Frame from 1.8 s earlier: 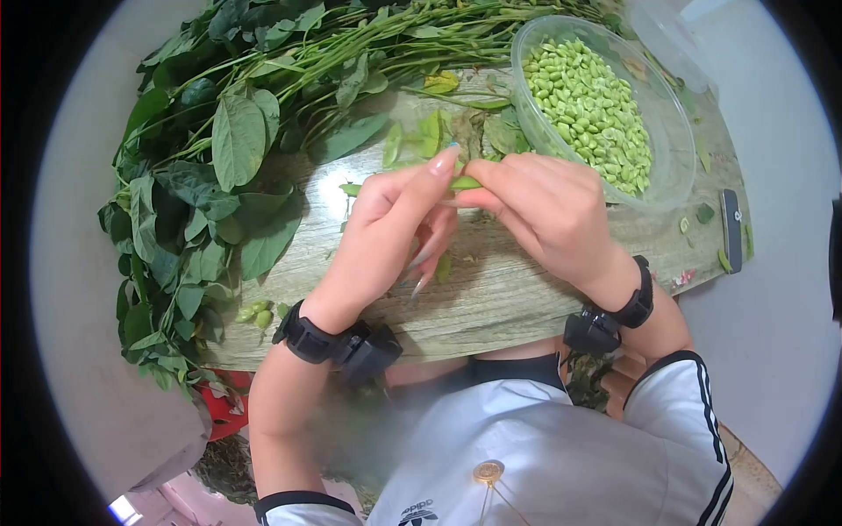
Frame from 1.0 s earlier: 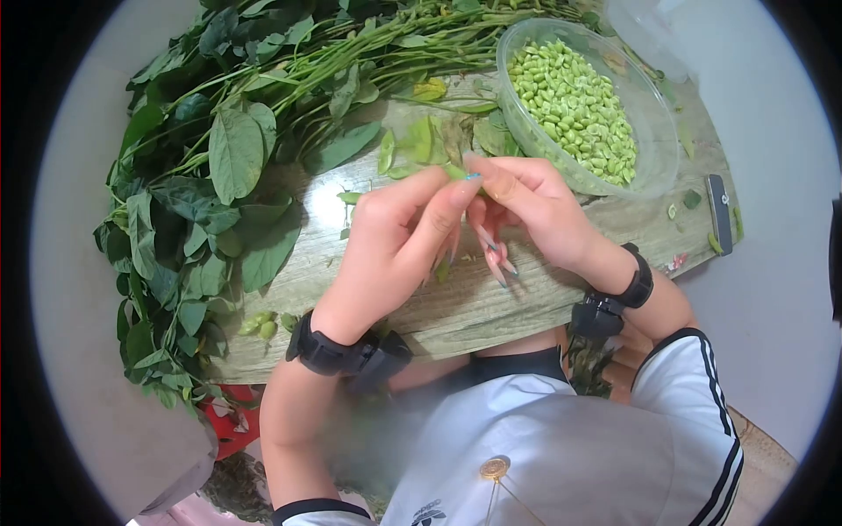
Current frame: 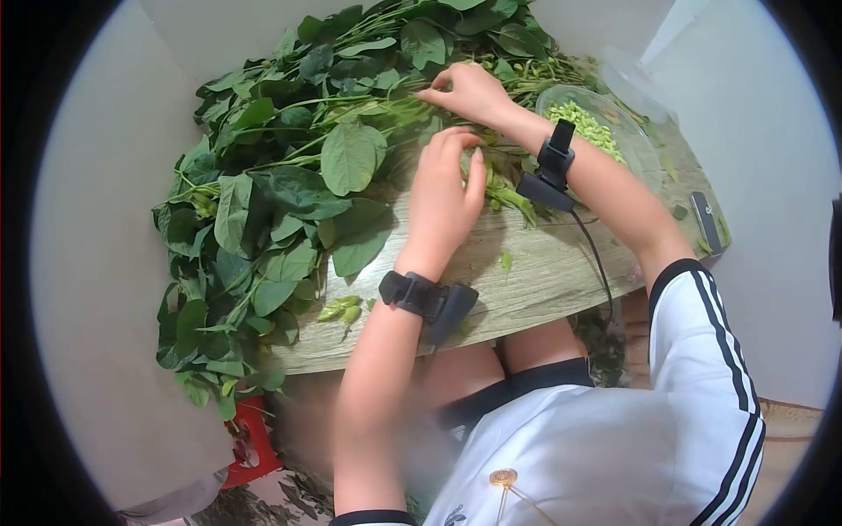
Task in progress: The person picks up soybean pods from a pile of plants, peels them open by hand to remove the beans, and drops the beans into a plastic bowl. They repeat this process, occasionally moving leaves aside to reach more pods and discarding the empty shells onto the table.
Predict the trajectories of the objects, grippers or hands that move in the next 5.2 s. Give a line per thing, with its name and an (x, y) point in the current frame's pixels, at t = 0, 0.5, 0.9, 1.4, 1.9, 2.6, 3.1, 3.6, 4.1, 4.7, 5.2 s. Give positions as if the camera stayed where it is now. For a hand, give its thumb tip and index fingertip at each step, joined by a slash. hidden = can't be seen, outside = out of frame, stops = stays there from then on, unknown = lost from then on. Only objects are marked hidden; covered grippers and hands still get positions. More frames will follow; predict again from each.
green soybean pod: hidden hidden hidden hidden (524, 181) (528, 186) (519, 178) (510, 172) (453, 144) (471, 154) (487, 163)
left hand: (478, 155)/(474, 140) (450, 159)/(442, 107) (457, 162)/(421, 107) (468, 128)/(478, 172) (506, 166)/(519, 199) (509, 166)/(517, 200) (508, 156)/(515, 205) (507, 159)/(512, 194) (431, 138)/(449, 179) (497, 178)/(498, 213) (475, 156)/(481, 195)
right hand: (420, 98)/(440, 92) (421, 74)/(425, 72) (450, 73)/(436, 78) (496, 149)/(469, 116) (523, 194)/(525, 176) (528, 195)/(533, 180) (519, 191)/(531, 182) (518, 176)/(511, 199) (504, 199)/(491, 195) (508, 185)/(498, 187) (539, 155)/(530, 152)

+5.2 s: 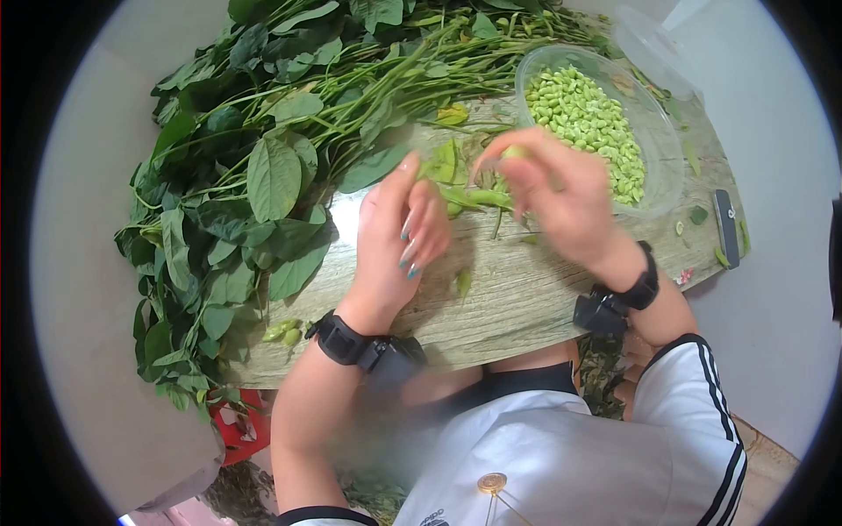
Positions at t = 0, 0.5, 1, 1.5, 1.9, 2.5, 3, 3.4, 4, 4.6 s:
left hand: (408, 158)/(413, 218) (428, 160)/(427, 230) (421, 161)/(431, 218) (417, 155)/(434, 205) (440, 168)/(433, 162) (401, 152)/(400, 122) (399, 127)/(390, 101) (389, 116)/(370, 90) (372, 115)/(355, 82) (389, 133)/(403, 133)
right hand: (496, 160)/(486, 152) (622, 67)/(614, 38) (631, 63)/(618, 37) (638, 66)/(614, 54) (598, 70)/(583, 58) (406, 75)/(417, 53) (409, 73)/(403, 45) (422, 48)/(419, 21) (469, 56)/(461, 51) (451, 59)/(447, 56)

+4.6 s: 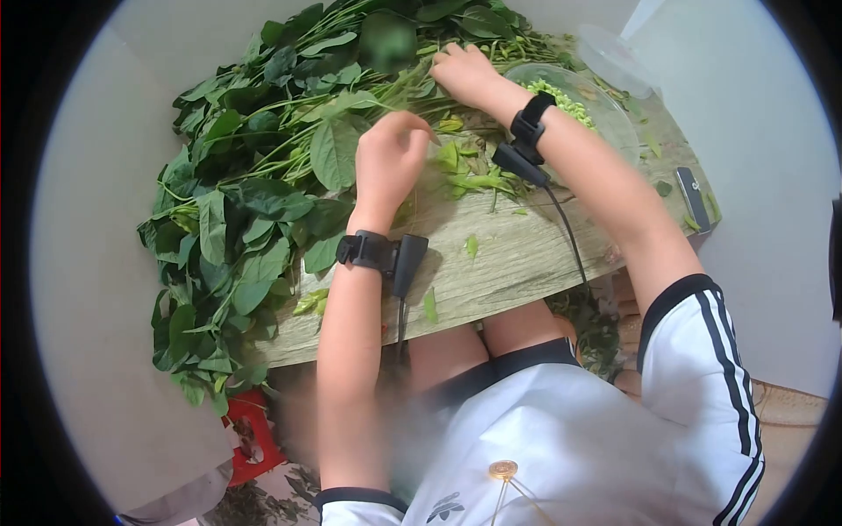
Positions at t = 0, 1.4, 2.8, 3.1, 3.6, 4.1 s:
green soybean pod: hidden hidden (462, 160) (460, 163) (449, 173) (454, 169)
leafy soybean plant: (388, 100) (397, 97) (379, 117) stops
left hand: (411, 129)/(421, 130) (423, 126)/(425, 99) (444, 148)/(462, 179) (448, 151)/(462, 180) (445, 164)/(453, 187) (451, 168)/(458, 185)
right hand: (448, 80)/(444, 77) (473, 73)/(458, 46) (472, 174)/(476, 157) (471, 178)/(476, 159) (467, 188)/(469, 177) (470, 181)/(474, 173)

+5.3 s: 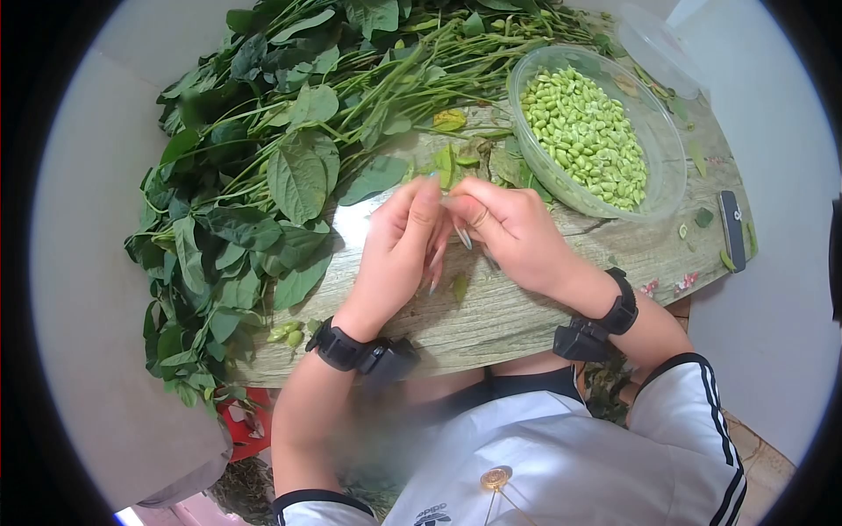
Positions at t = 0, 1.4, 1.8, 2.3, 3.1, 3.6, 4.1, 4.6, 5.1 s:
green soybean pod: (445, 197) (434, 253) (629, 77) hidden hidden hidden hidden hidden hidden
green soybean pod: hidden hidden hidden hidden (443, 218) (452, 221) (454, 222) (461, 204) (480, 242)
left hand: (433, 187)/(451, 212) (350, 149)/(381, 179) (393, 157)/(419, 195) (395, 167)/(427, 204) (403, 170)/(425, 255) (431, 181)/(455, 248) (432, 195)/(446, 258) (460, 207)/(470, 235) (472, 232)/(480, 249)
right hand: (451, 206)/(460, 217) (444, 264)/(442, 252) (631, 81)/(618, 103) (607, 93)/(605, 128) (480, 222)/(483, 200) (458, 242)/(477, 225) (457, 223)/(445, 221) (473, 180)/(466, 217) (458, 210)/(454, 247)

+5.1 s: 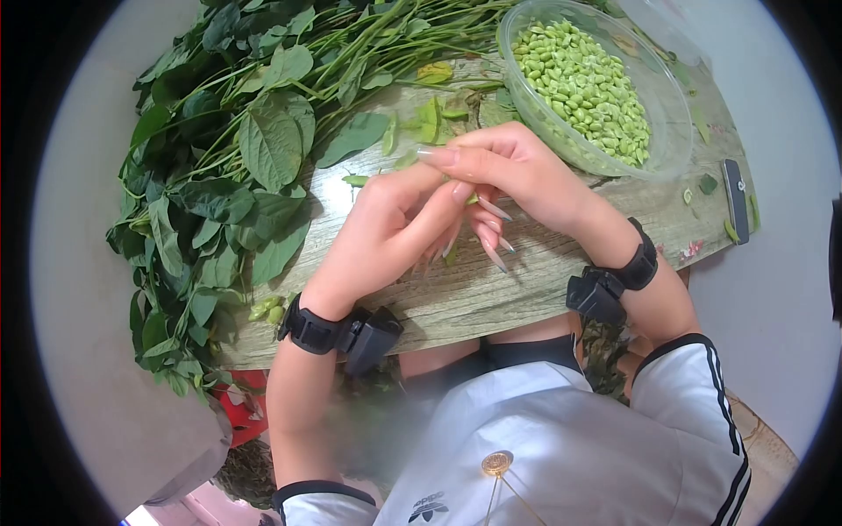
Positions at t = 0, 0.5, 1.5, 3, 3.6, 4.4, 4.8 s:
green soybean pod: (470, 197) (449, 191) (450, 180) hidden hidden hidden hidden
leafy soybean plant: (339, 74) (339, 74) (339, 74) (345, 65) (305, 86) (345, 47) (315, 10)
left hand: (460, 185)/(470, 206) (430, 179)/(464, 180) (430, 161)/(448, 201) (351, 118)/(336, 96) (356, 122)/(333, 89) (339, 123)/(340, 97) (320, 127)/(329, 95)
right hand: (443, 161)/(440, 204) (445, 166)/(439, 200) (491, 112)/(498, 69) (355, 79)/(359, 68) (216, 146)/(217, 142) (368, 47)/(342, 24) outside

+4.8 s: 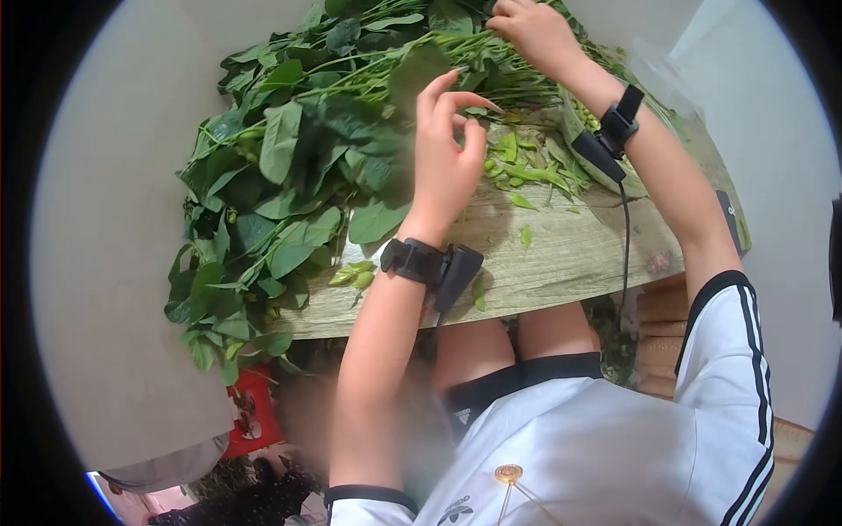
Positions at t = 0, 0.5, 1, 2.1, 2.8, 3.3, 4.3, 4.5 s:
green soybean pod: hidden hidden hidden hidden (581, 144) (548, 159) (542, 175) (546, 191)
leafy soybean plant: (428, 47) (449, 50) (431, 126) (450, 104) (491, 92) stops
left hand: (470, 121)/(480, 103) (483, 125)/(493, 111) (390, 156)/(399, 134) (370, 122)/(365, 121) (560, 136)/(557, 182) (534, 147)/(536, 184) (539, 163)/(530, 177) (490, 116)/(508, 155)
right hand: (504, 33)/(496, 26) (606, 24)/(601, 18) (445, 130)/(451, 120) (413, 181)/(420, 176) (592, 161)/(593, 120) (556, 188)/(560, 170) (555, 181)/(552, 192) (564, 163)/(553, 171)

